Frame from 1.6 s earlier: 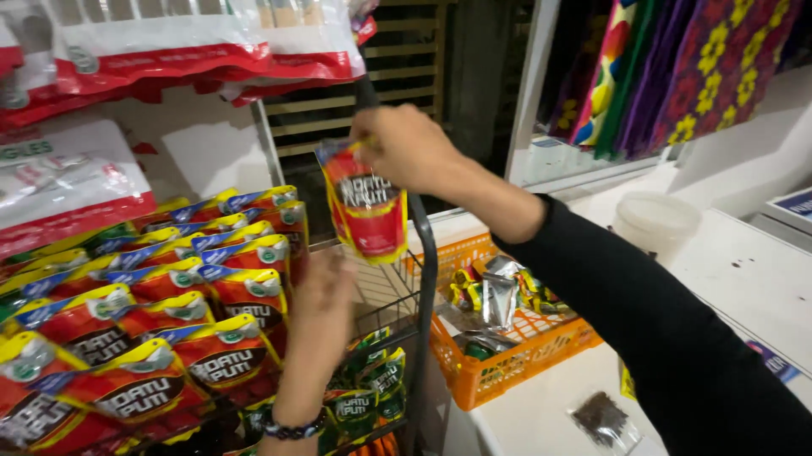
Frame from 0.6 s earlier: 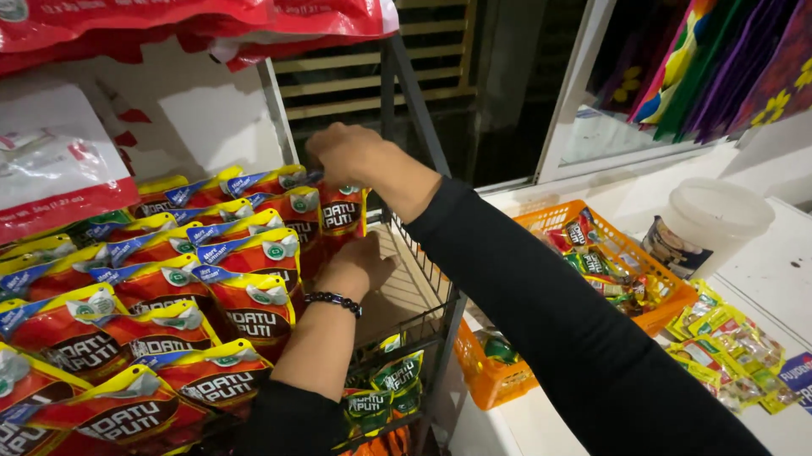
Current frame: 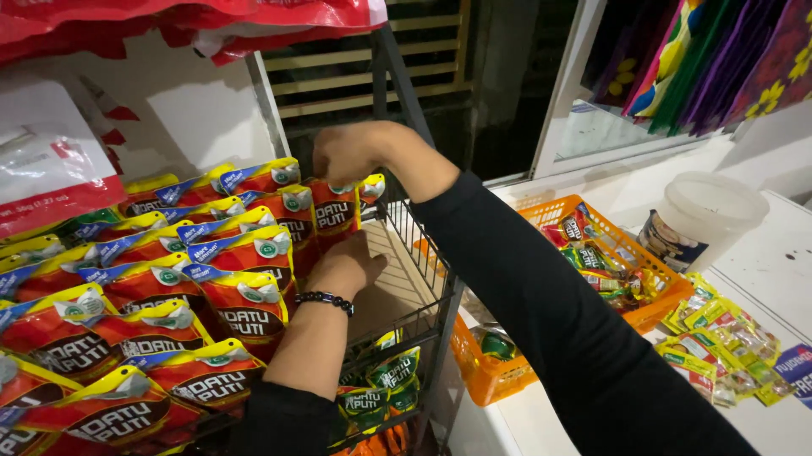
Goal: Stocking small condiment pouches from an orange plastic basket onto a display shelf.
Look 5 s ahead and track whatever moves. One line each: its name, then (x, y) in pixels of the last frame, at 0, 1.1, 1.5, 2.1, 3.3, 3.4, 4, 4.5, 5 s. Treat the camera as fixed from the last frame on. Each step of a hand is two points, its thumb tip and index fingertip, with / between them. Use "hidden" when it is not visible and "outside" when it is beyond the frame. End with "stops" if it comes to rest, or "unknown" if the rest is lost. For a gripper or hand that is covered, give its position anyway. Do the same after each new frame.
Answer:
red Datu Puti soy sauce pouch: hidden hidden hidden hidden hidden hidden (611, 227) (554, 248) (543, 236)
left hand: (385, 259)/(364, 241) (382, 271)/(359, 250) (386, 270)/(362, 248) (387, 263)/(371, 252) (643, 276)/(630, 273) (620, 277)/(616, 274) (644, 239)/(611, 214) (521, 250)/(532, 239) (529, 237)/(528, 236)
right hand: (339, 182)/(332, 183) (323, 165)/(313, 162) (313, 148)/(307, 147) (329, 150)/(321, 147) (695, 272)/(687, 267) (682, 280)/(677, 276) (612, 199)/(607, 207) (599, 235)/(581, 224) (590, 222)/(586, 222)

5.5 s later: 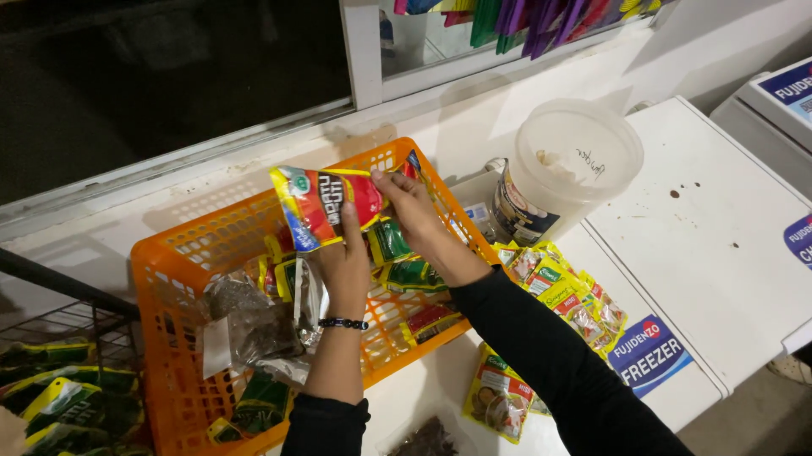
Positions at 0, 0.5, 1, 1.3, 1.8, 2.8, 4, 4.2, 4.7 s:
red Datu Puti soy sauce pouch: (327, 204) (336, 206) (363, 231) (362, 236) (366, 222) (370, 219) (378, 241) (386, 249) (405, 222)
red Datu Puti soy sauce pouch: (279, 253) (279, 253) (279, 253) (279, 249) (279, 242) (286, 243) (343, 255) (348, 243) (356, 247)
silver foil pouch: (308, 301) (308, 301) (308, 301) (317, 297) (331, 291) (356, 315) stops
left hand: (346, 210)/(330, 202) (302, 217)/(311, 208) (337, 215)/(334, 199) (307, 207)/(308, 197) (287, 242)/(255, 243) (290, 237)/(262, 231) (320, 220)/(329, 221) (323, 218)/(346, 218) (346, 220)/(366, 225)
right hand: (382, 172)/(369, 181) (382, 176)/(379, 186) (372, 179)/(363, 191) (351, 207)/(345, 197) (358, 189)/(357, 189) (365, 184)/(363, 181) (354, 213)/(350, 205) (361, 222)/(346, 219) (388, 171)/(377, 174)

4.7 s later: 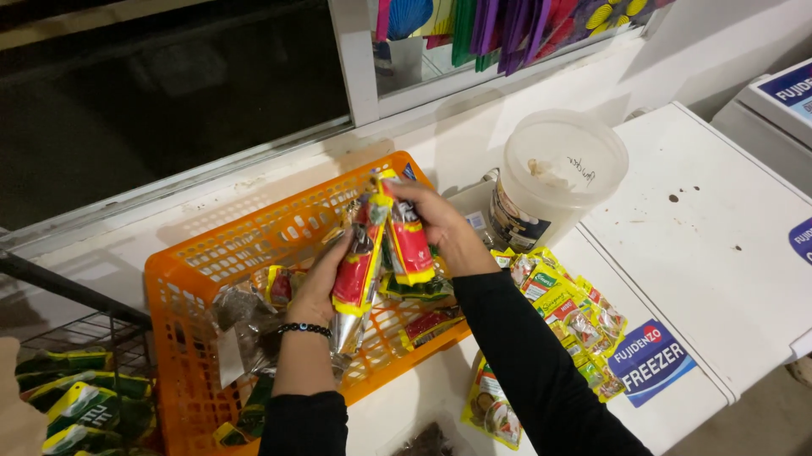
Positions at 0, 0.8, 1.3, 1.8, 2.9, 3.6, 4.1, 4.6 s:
red Datu Puti soy sauce pouch: (406, 232) (371, 235) (353, 238) (338, 252) hidden outside outside hidden
red Datu Puti soy sauce pouch: (359, 257) (352, 262) (343, 269) hidden hidden hidden hidden hidden
left hand: (348, 231)/(369, 236) (339, 230)/(347, 224) (331, 231)/(333, 225) (306, 244)/(313, 233) unknown
right hand: (388, 183)/(378, 186) (364, 196)/(372, 186) (349, 205)/(374, 189) (350, 233)/(360, 211) unknown

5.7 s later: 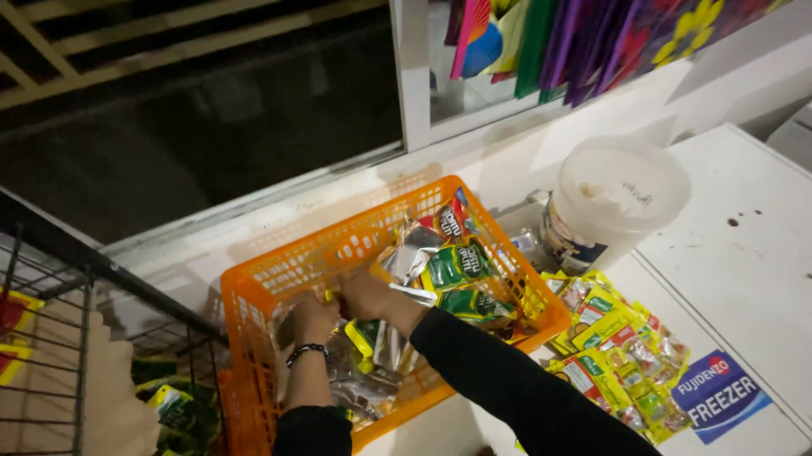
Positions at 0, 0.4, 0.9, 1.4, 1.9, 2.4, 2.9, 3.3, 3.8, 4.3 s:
red Datu Puti soy sauce pouch: (330, 298) (329, 297) (293, 267) (294, 277) (289, 271) (277, 273) (275, 272) (300, 273) (308, 280) (298, 285)
left hand: (331, 297)/(324, 293) (296, 272)/(301, 283) (270, 259)/(288, 245) (269, 262)/(278, 253) (264, 264)/(275, 252) (243, 269)/(265, 252) (241, 271)/(254, 254) (274, 261)/(294, 260) (277, 263)/(301, 269) (259, 274)/(282, 266)
right hand: (341, 306)/(345, 296) (347, 292)/(344, 285) (339, 249)/(327, 237) (319, 290)/(316, 276) (326, 273)/(329, 271) (325, 280)/(335, 278) (370, 245)/(374, 230) (386, 246)/(384, 232) (400, 273)/(397, 268) (391, 273)/(389, 264)

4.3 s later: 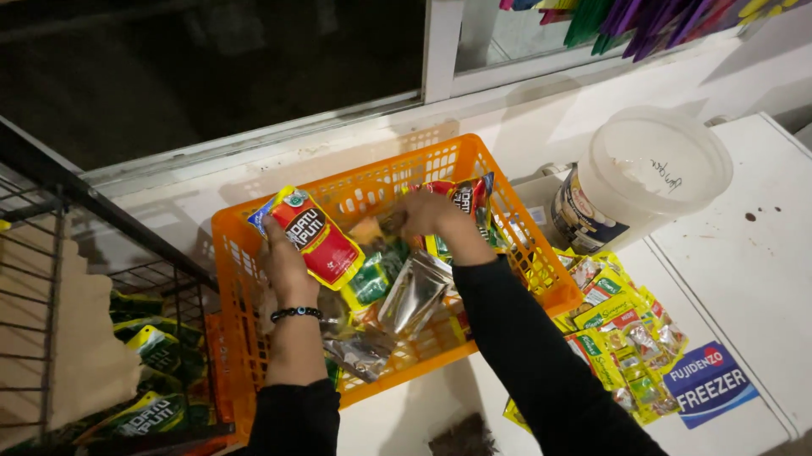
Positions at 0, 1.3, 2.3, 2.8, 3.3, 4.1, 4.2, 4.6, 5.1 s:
red Datu Puti soy sauce pouch: (308, 236) (325, 252) (311, 257) (292, 256) (304, 252) (298, 261) (306, 259) hidden hidden
red Datu Puti soy sauce pouch: hidden (374, 197) (296, 220) (268, 223) (271, 207) (266, 220) (279, 215) (330, 228) outside
left hand: (263, 220)/(288, 215) (288, 228)/(306, 226) (255, 218)/(261, 211) (230, 238)/(248, 216) (239, 220)/(244, 215) (224, 227)/(231, 215) (232, 221)/(238, 211) (295, 212)/(301, 202) outside/(230, 422)
right hand: (402, 233)/(400, 224) (394, 183)/(394, 173) (359, 193)/(360, 197) (321, 246)/(320, 232) (337, 201)/(337, 205) (331, 219)/(338, 225) (341, 202)/(349, 203) (339, 242)/(332, 211) outside

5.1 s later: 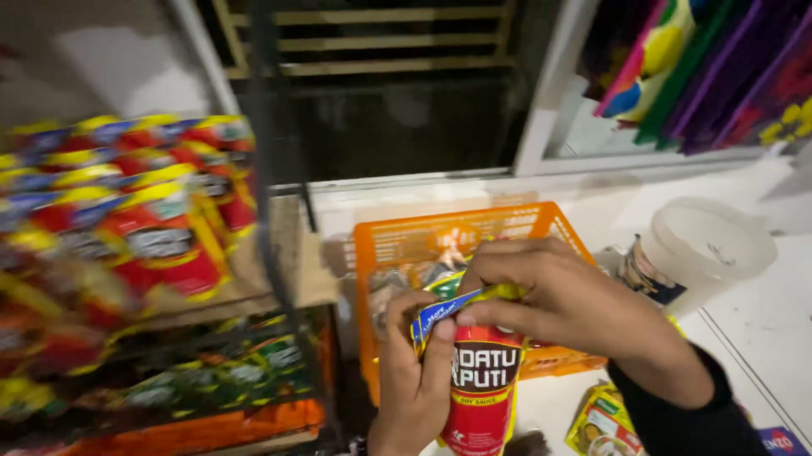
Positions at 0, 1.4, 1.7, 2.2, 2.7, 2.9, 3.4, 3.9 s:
red Datu Puti soy sauce pouch: (165, 241) (165, 241) (165, 241) (165, 241) (165, 241) (165, 241) (135, 207) (168, 205)
red Datu Puti soy sauce pouch: (480, 370) (98, 239) (79, 287) (111, 288) (101, 287) (94, 298) (78, 306) (57, 299)
left hand: (440, 321)/(428, 301) (137, 294)/(108, 261) (119, 310)/(110, 313) (207, 402)/(167, 331) (196, 391)/(148, 329) (197, 394)/(145, 335) (151, 392)/(116, 343) (154, 356)/(101, 299)
right hand: (467, 320)/(468, 296) (83, 182)/(98, 161) (62, 249)/(82, 223) (91, 274)/(98, 242) (76, 266)/(79, 240) (68, 274)/(73, 247) (150, 266)/(104, 239) (196, 239)/(197, 233)

